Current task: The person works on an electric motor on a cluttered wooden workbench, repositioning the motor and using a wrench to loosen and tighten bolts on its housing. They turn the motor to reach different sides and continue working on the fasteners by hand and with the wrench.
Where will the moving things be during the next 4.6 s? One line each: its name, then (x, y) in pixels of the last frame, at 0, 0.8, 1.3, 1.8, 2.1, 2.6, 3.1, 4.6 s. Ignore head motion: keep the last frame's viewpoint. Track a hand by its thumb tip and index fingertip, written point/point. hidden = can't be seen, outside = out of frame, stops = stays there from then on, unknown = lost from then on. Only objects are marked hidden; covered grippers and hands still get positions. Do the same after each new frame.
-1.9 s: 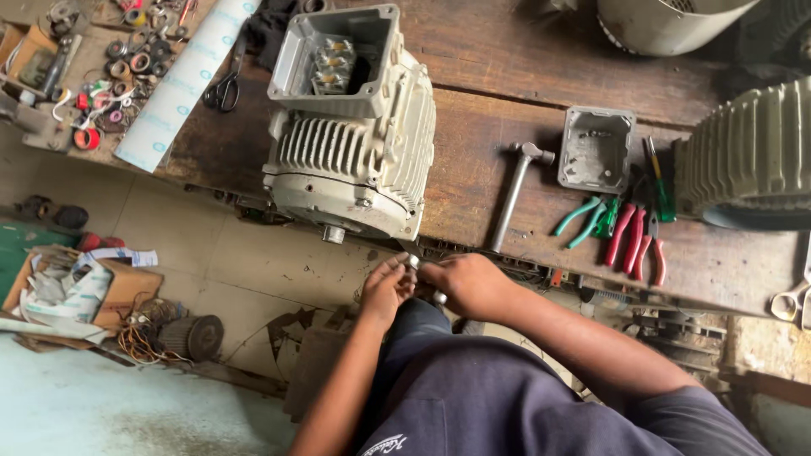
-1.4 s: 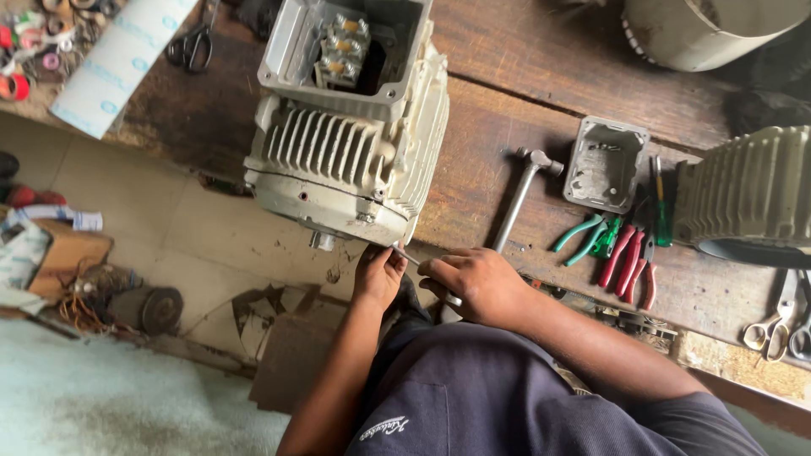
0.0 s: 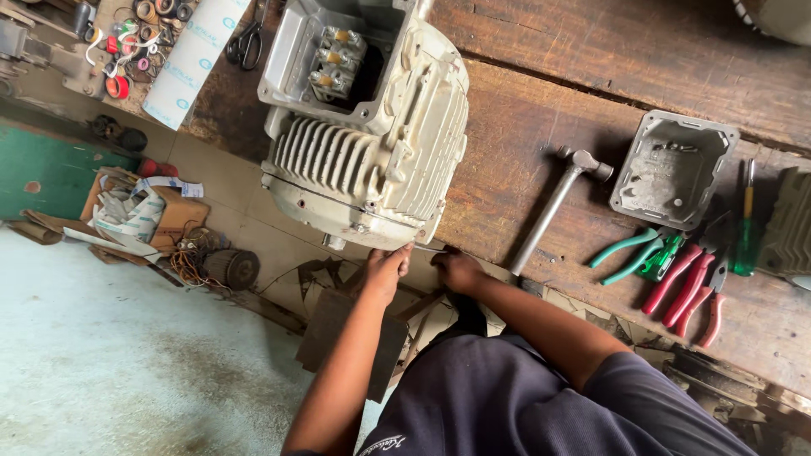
steel ring wrench: (428, 250) (435, 283) (427, 279) (453, 279) (460, 270) (441, 261) (452, 277) (433, 251)
right hand: (428, 264)/(422, 257) (456, 330)/(452, 309) (446, 318)/(443, 306) (487, 327)/(475, 306) (483, 300)/(471, 292) (450, 272)/(448, 274) (474, 322)/(471, 301) (432, 263)/(419, 262)

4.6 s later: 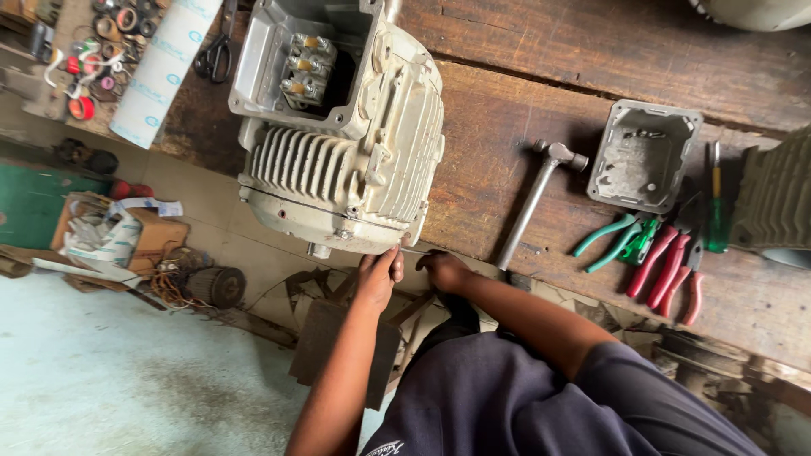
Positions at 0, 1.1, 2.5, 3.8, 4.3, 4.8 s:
steel ring wrench: (419, 252) (420, 271) (442, 275) (450, 271) (426, 251) (441, 281)
right hand: (419, 265)/(407, 264) (441, 311)/(435, 295) (480, 315)/(476, 303) (488, 305)/(478, 300) (426, 263)/(424, 258) (471, 325)/(464, 307)

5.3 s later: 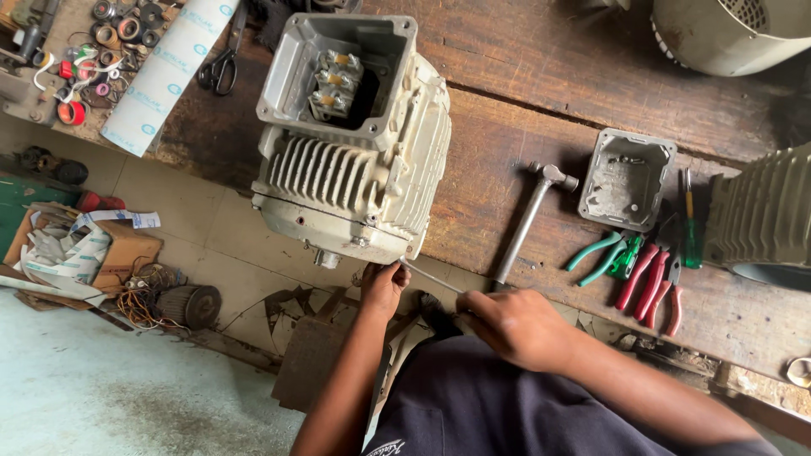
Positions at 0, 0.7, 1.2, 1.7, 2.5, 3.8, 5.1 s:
steel ring wrench: (441, 282) (415, 267) (442, 288) (434, 285) (445, 276) (217, 227) (195, 196)
left hand: (397, 256)/(396, 251) (397, 257)/(396, 255) (395, 262)/(405, 264) (398, 257)/(411, 257) (396, 259)/(397, 256) (264, 236)/(261, 224) (278, 210)/(271, 204)
right hand: (468, 325)/(466, 306) (413, 285)/(410, 280) (468, 320)/(460, 312) (466, 330)/(463, 317) (462, 300)/(453, 293) (126, 242)/(151, 202) (141, 203)/(115, 157)

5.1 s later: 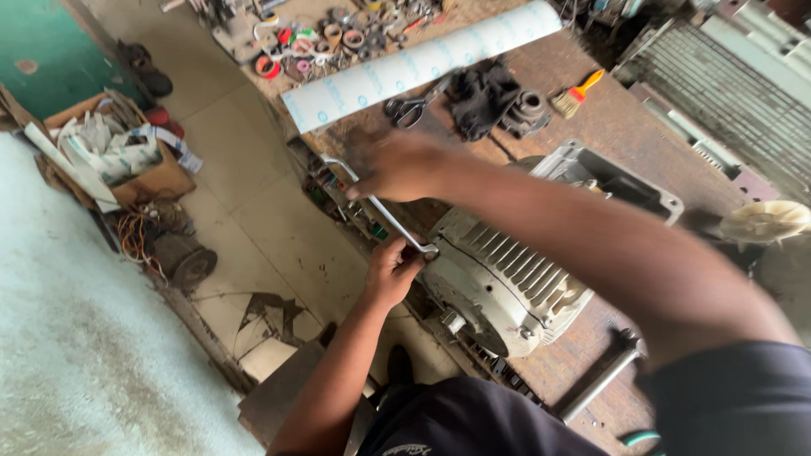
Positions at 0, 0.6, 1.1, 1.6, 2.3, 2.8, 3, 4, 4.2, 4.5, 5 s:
steel ring wrench: (381, 208) (472, 273) (454, 310) (390, 208) (462, 260) (457, 310) (439, 297) (474, 277) (472, 310) (453, 305) (387, 195)
right hand: (354, 193)/(357, 146) (486, 317)/(483, 304) (485, 356)/(475, 341) (348, 156)/(347, 144) (490, 276)/(467, 266) (493, 366)/(484, 351) (463, 312)/(459, 306) (501, 311)/(485, 297) (520, 371)/(511, 358) (478, 353)/(474, 339) (352, 148)/(347, 152)

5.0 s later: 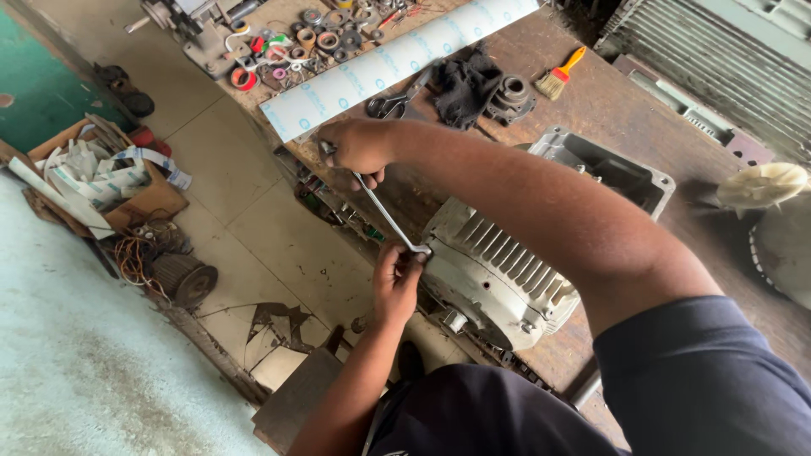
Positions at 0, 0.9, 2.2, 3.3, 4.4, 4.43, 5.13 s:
steel ring wrench: (375, 200) (473, 303) (372, 202) (449, 259) (539, 403) (542, 406) (534, 383)
left hand: (421, 257)/(418, 252) (419, 256)/(415, 245) (424, 261)/(416, 251) (411, 252)/(410, 234) (458, 366)/(461, 357) (462, 366)/(465, 357) (482, 337)/(480, 318)
right hand: (334, 156)/(329, 160) (514, 363)/(518, 342) (322, 167)/(322, 160) (499, 335)/(479, 288) (603, 450)/(591, 424) (602, 452)/(591, 426) (589, 441)/(587, 418)

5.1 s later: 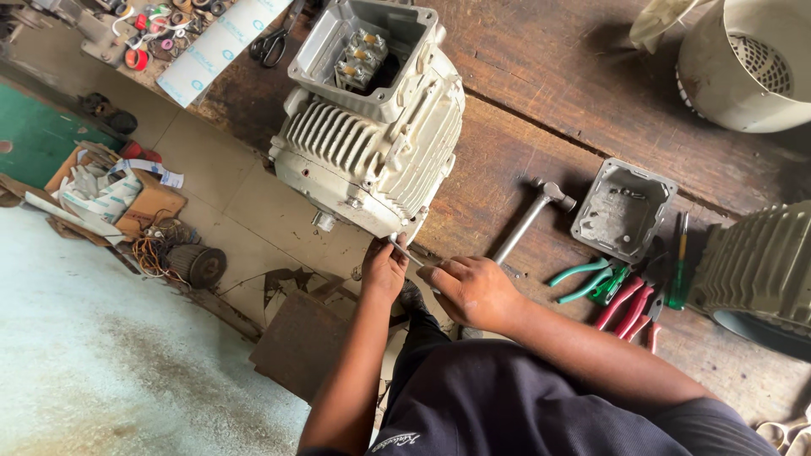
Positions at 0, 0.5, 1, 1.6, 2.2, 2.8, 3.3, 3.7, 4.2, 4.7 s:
steel ring wrench: (418, 263) (428, 272) (434, 273) (425, 269) (405, 258) (427, 277) (417, 272) (427, 267) stops
left hand: (391, 239)/(388, 223) (388, 241)/(390, 230) (389, 241)/(400, 236) (389, 243)/(400, 237) (387, 246)/(392, 239) (384, 250)/(393, 245) (389, 240)/(391, 234) (397, 238)/(395, 228) stops
right hand: (434, 293)/(423, 272) (451, 312)/(455, 302) (455, 308)/(457, 302) (431, 293)/(437, 290) (396, 268)/(397, 264) (460, 317)/(445, 305) (436, 305)/(442, 298) (449, 302)/(449, 295) (459, 289)/(457, 289) (441, 303)/(446, 284)

